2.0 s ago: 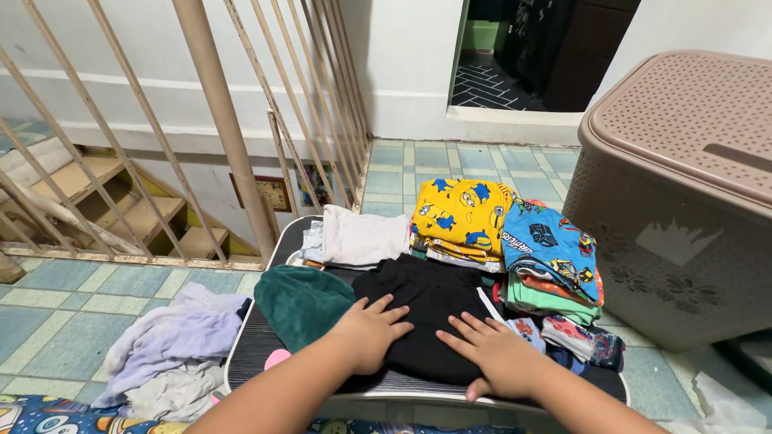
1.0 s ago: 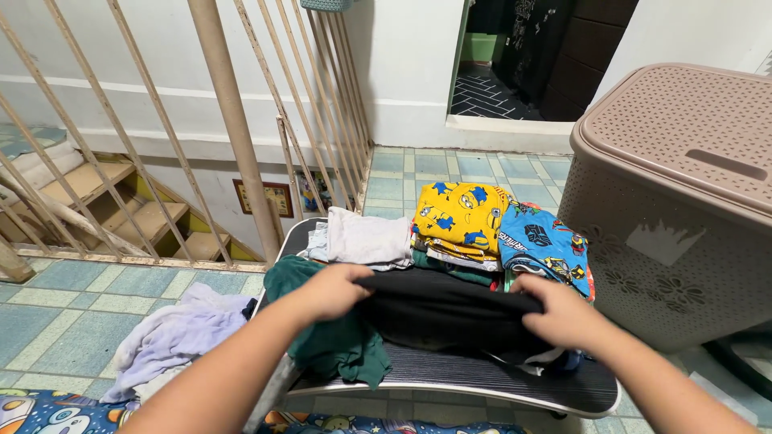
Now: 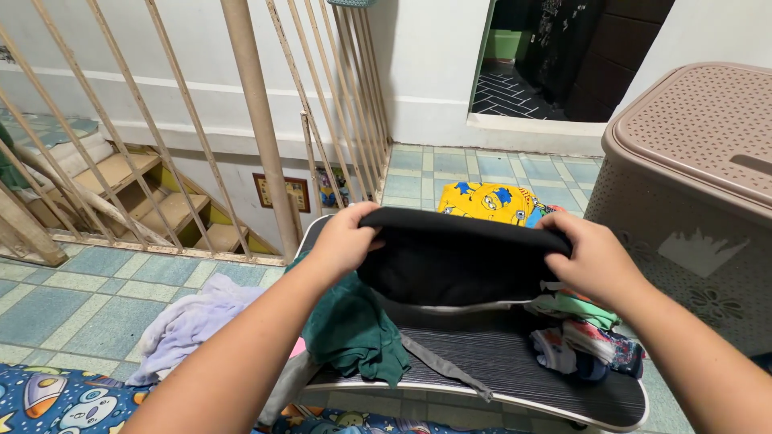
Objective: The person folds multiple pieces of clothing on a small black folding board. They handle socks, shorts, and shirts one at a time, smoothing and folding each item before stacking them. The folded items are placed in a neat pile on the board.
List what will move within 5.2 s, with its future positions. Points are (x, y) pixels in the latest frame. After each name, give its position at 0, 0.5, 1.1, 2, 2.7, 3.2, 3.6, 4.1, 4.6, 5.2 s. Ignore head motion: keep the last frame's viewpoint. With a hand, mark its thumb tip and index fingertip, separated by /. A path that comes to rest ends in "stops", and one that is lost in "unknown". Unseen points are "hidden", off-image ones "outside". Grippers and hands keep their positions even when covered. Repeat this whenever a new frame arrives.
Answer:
black shorts with white stripe: (458, 257) (436, 322) (433, 330) (417, 296) stops
dark green pants: (350, 328) (350, 328) (319, 231) (498, 287) (531, 265) (498, 242) (576, 190) (572, 181) (526, 209) (518, 336)
left hand: (377, 236)/(390, 225) (350, 327)/(336, 263) (287, 203)/(303, 183) (436, 266)/(461, 237) (498, 138)/(496, 142) (469, 90)/(461, 85) (586, 38)/(567, 18) (609, 35)/(591, 26) (490, 191)/(482, 160) (464, 375)/(469, 346)
right hand: (553, 262)/(542, 237) (482, 394)/(472, 336) (472, 398)/(452, 347) (523, 222)/(522, 179) (554, 201)/(570, 153) (656, 162)/(618, 140) (629, 32)/(623, 3) (614, 29)/(581, 35) (555, 86)/(550, 83) (594, 382)/(581, 350)

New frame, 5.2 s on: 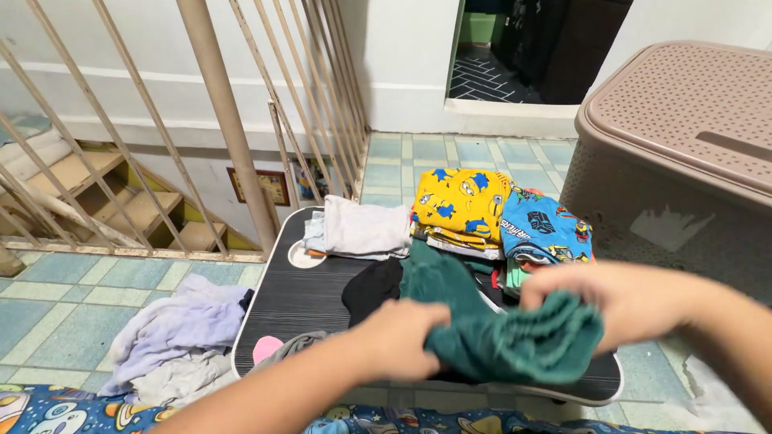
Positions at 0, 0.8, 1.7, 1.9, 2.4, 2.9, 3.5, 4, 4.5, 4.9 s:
black shorts with white stripe: (376, 289) (376, 289) (376, 289) (376, 289) (376, 289) (376, 289) (376, 289) (376, 289) (405, 293) (239, 312)
dark green pants: (489, 319) (443, 301) (428, 308) (425, 309) (428, 299) (431, 289) (555, 129) (536, 226) (542, 235) (542, 235)
left hand: (442, 361)/(446, 332) (417, 322)/(403, 303) (432, 264)/(421, 253) (432, 265)/(423, 245) (443, 314)/(429, 269) (423, 324)/(420, 314) (417, 288)/(408, 266) (406, 304)/(371, 257) (414, 295)/(413, 269) (331, 285)/(335, 247)
right hand: (564, 359)/(552, 329) (460, 272)/(466, 233) (419, 330)/(432, 280) (419, 330)/(425, 283) (434, 324)/(429, 288) (435, 345)/(434, 296) (573, 112)/(565, 101) (517, 289)/(517, 239) (432, 309)/(434, 244) (400, 275)/(383, 238)

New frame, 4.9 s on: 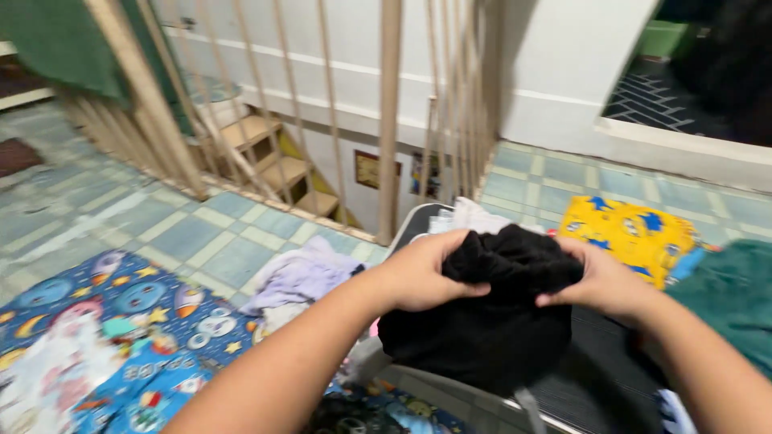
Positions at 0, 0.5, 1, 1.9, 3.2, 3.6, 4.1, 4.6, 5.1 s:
black shorts with white stripe: (489, 307) (201, 273) (59, 415) (126, 428) (166, 371) (166, 371) (166, 371) (166, 371) hidden
gray cloth with strap and pink patch: (365, 356) (365, 356) (365, 356) (365, 356) (365, 356) (460, 330) (550, 371) outside hidden
left hand: (484, 294)/(492, 257) (137, 262)/(142, 223) outside (177, 411)/(172, 341) (420, 351)/(414, 300) (454, 338)/(449, 321) (521, 335)/(533, 330) (488, 319)/(485, 288) (473, 322)/(475, 282)
right hand: (541, 305)/(527, 259) (293, 223)/(283, 181) (158, 350)/(165, 305) (221, 411)/(223, 342) (555, 365)/(555, 312) (538, 396)/(540, 338) (547, 406)/(532, 380) (578, 384)/(572, 304) (528, 348)/(543, 278)

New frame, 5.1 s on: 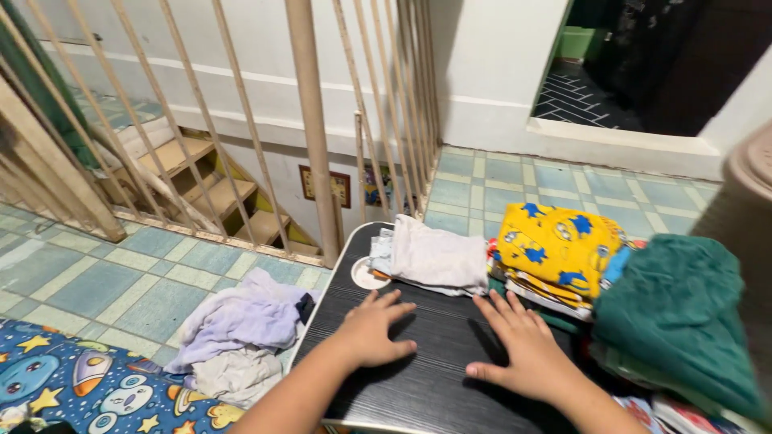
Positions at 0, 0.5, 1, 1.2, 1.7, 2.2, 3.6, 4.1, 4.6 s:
lavender cloth: (241, 319) (241, 319) (241, 319) (241, 319) (235, 305) (233, 300) (354, 276) (341, 279) (376, 262)
bunch of black-and-white and blue printed clothes: hidden hidden hidden hidden hidden hidden (220, 282) (222, 273) (239, 204)
left hand: (411, 352)/(412, 306) (284, 318)/(281, 285) (270, 351)/(280, 318) (246, 342)/(258, 318) (236, 300)/(232, 294) (248, 269)/(243, 266) (246, 316)/(229, 295) (223, 291)/(213, 273) (267, 222)/(256, 195)
right hand: (468, 371)/(476, 294) (362, 318)/(360, 260) (315, 303)/(310, 265) (317, 300)/(311, 268) (319, 300)/(314, 267) (323, 295)/(311, 260) (367, 279)/(360, 260) (352, 277)/(349, 261) (386, 252)/(383, 235)

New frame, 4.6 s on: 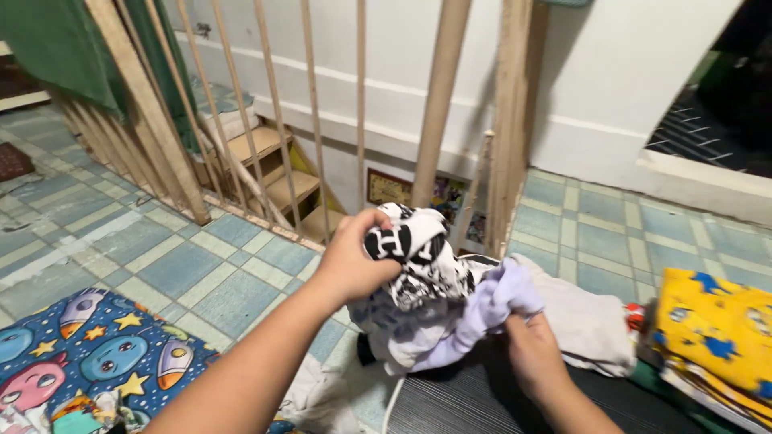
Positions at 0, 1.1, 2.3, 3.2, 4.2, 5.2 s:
lavender cloth: (482, 313) outside outside outside outside outside
bunch of black-and-white and blue printed clothes: (408, 271) outside stops
left hand: (390, 265)/(382, 231) outside/(707, 398) outside (653, 225)/(641, 214) outside outside
right hand: (506, 310)/(501, 288) outside outside outside unknown

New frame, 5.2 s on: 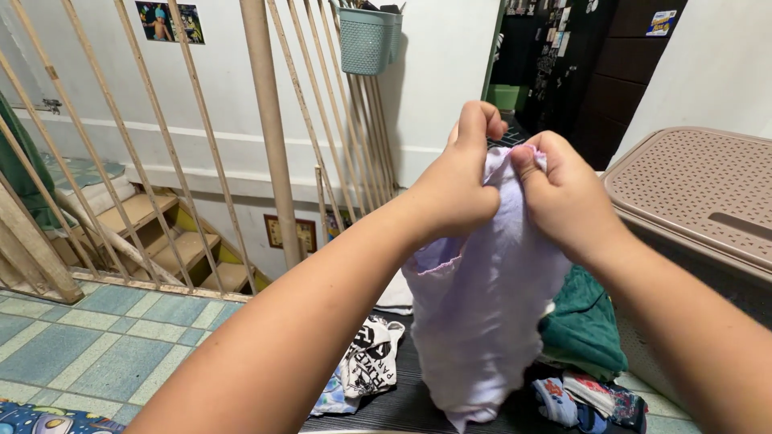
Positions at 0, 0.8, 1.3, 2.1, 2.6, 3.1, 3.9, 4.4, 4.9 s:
lavender cloth: (482, 289) (489, 243) (468, 409) (463, 366) (459, 367) (459, 380) (465, 382) (456, 383) (454, 370)
left hand: (486, 189)/(496, 129) (428, 180)/(429, 170) outside (455, 389)/(447, 343) (448, 407)/(433, 360) outside/(427, 423) (457, 388)/(454, 350) (457, 396)/(444, 353) (417, 371)/(417, 360)
right hand: (517, 154)/(516, 165) (562, 194)/(557, 182) outside (450, 412)/(453, 357) (446, 424)/(446, 361) outside/(459, 425) (457, 407)/(459, 367) (451, 425)/(453, 369) (490, 386)/(462, 358)

